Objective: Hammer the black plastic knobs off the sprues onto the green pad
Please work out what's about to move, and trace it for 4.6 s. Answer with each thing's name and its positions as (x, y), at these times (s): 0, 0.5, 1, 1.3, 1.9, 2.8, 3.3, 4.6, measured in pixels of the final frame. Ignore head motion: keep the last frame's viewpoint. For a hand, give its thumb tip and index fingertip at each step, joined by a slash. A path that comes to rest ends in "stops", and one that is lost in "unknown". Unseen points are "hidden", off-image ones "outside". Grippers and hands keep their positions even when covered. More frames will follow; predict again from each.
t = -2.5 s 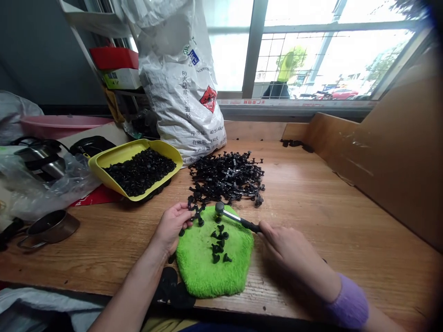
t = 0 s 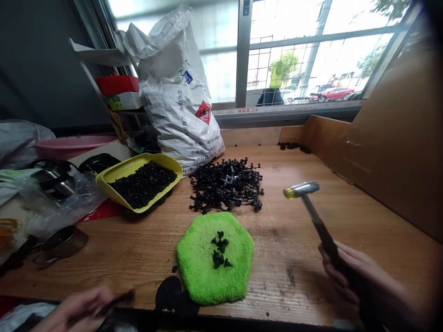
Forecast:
small mallet with black handle: (321, 231) (332, 244) (333, 244) (334, 242) (333, 240) (333, 239) stops
black plastic knob: hidden hidden hidden hidden (206, 249) (206, 249) (206, 250) (196, 253)
right hand: (328, 248)/(328, 265) (340, 256)/(330, 260) (341, 256)/(335, 263) (345, 257)/(334, 260) (342, 258)/(331, 259) (342, 260)/(330, 260) (342, 260)/(331, 260) (345, 256)/(333, 259)

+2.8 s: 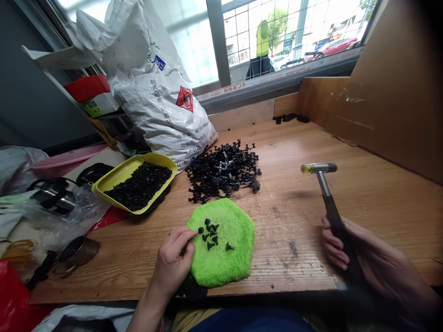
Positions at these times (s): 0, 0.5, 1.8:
left hand: (191, 242)/(200, 234) (192, 255)/(202, 242) (195, 188)/(202, 186)

